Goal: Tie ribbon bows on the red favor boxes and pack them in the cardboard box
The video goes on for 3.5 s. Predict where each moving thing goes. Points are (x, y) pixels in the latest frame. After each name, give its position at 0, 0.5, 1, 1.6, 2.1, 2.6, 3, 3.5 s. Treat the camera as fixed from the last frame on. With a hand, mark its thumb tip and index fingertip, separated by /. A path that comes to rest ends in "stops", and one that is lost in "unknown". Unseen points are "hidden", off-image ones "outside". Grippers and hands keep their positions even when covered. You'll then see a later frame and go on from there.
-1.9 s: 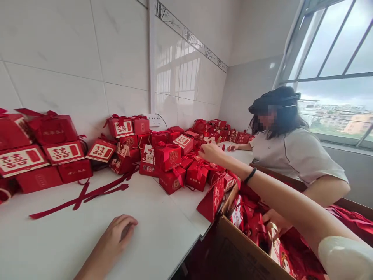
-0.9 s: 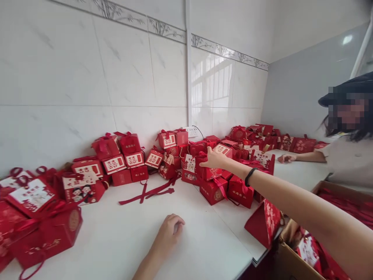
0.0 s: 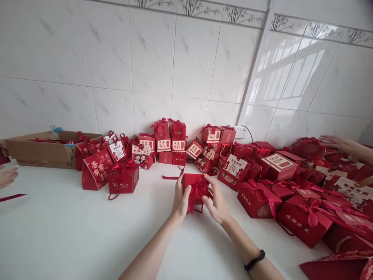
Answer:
red hexagonal favor box with ribbon bow: (195, 189) (204, 189) (201, 188) (200, 188) (200, 188) (213, 180) (225, 173) (208, 180)
left hand: (189, 182)/(184, 173) (201, 193)/(192, 183) (191, 184)/(189, 189) (189, 181)/(187, 186) (189, 180)/(187, 186) (183, 177)/(182, 181) (189, 184)/(186, 181) (188, 182)/(195, 179)
right hand: (202, 194)/(204, 177) (215, 181)/(218, 188) (213, 186)/(217, 190) (214, 187)/(218, 192) (211, 200)/(211, 173) (225, 177)/(216, 173) (240, 172)/(222, 172) (219, 193)/(223, 169)

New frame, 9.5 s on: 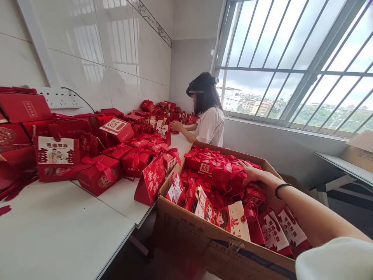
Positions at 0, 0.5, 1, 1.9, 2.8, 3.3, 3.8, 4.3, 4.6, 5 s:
red favor box with ribbon bow and cord loop: (135, 163) (135, 163) (135, 163) (135, 169) outside outside outside outside outside outside

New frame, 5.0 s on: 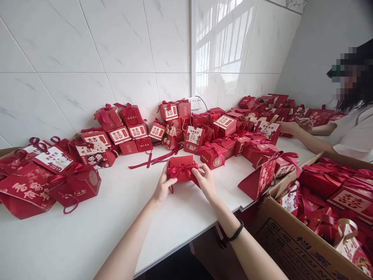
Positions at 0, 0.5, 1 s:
red favor box with ribbon bow and cord loop: (182, 170) (179, 171) (225, 162)
left hand: (176, 177)/(172, 158) (178, 180)/(177, 168) (174, 172)/(177, 170)
right hand: (193, 167)/(195, 169) (193, 175)/(192, 162) (236, 159)/(218, 169)

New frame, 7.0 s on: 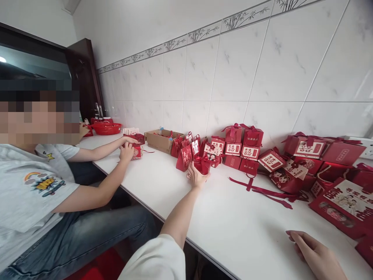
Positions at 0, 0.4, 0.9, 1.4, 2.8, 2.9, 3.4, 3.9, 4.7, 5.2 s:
red favor box with gold lettering and ribbon bow: (202, 166) (220, 172) (297, 217) (300, 218) (314, 228) (311, 226) (311, 224) (311, 223) (319, 235) (333, 247)
left hand: (210, 175)/(195, 162) (222, 182)/(208, 162) (279, 229)/(280, 193) (295, 212)/(289, 208) (299, 224)/(285, 222) (292, 214)/(281, 215) (297, 209)/(281, 210) (297, 197)/(286, 205) (322, 236)/(299, 204) (340, 258)/(324, 221)
right hand: (293, 234)/(288, 237) (293, 229)/(288, 234) (322, 227)/(320, 223) (317, 229)/(319, 240) (342, 232)/(338, 251) (341, 232)/(336, 250) (347, 231)/(331, 238) (348, 235)/(332, 235) (330, 242)/(341, 232) (323, 271)/(340, 229)

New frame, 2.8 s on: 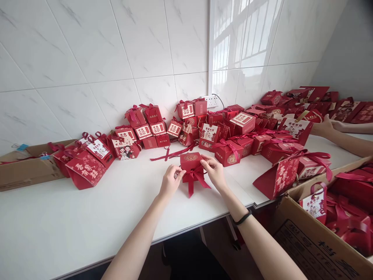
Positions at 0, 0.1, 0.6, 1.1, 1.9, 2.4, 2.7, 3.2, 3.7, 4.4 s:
red favor box with gold lettering and ribbon bow: (192, 167) (190, 167) (190, 166) (190, 165) (194, 169) (199, 172) (202, 178) (340, 196) outside (355, 191)
left hand: (185, 171)/(181, 174) (181, 167)/(179, 171) (181, 163)/(178, 168) (179, 154)/(180, 162) (194, 169)/(185, 156) (200, 177)/(195, 159) (207, 184)/(204, 166) (190, 167)/(189, 167) (193, 174)/(194, 172) (196, 174)/(195, 173)
right hand: (201, 160)/(204, 171) (200, 161)/(203, 171) (202, 158)/(201, 166) (203, 160)/(201, 164) (198, 170)/(203, 159) (200, 189)/(201, 158) (202, 199)/(206, 162) (342, 231)/(371, 177) outside (355, 198)/(363, 188)

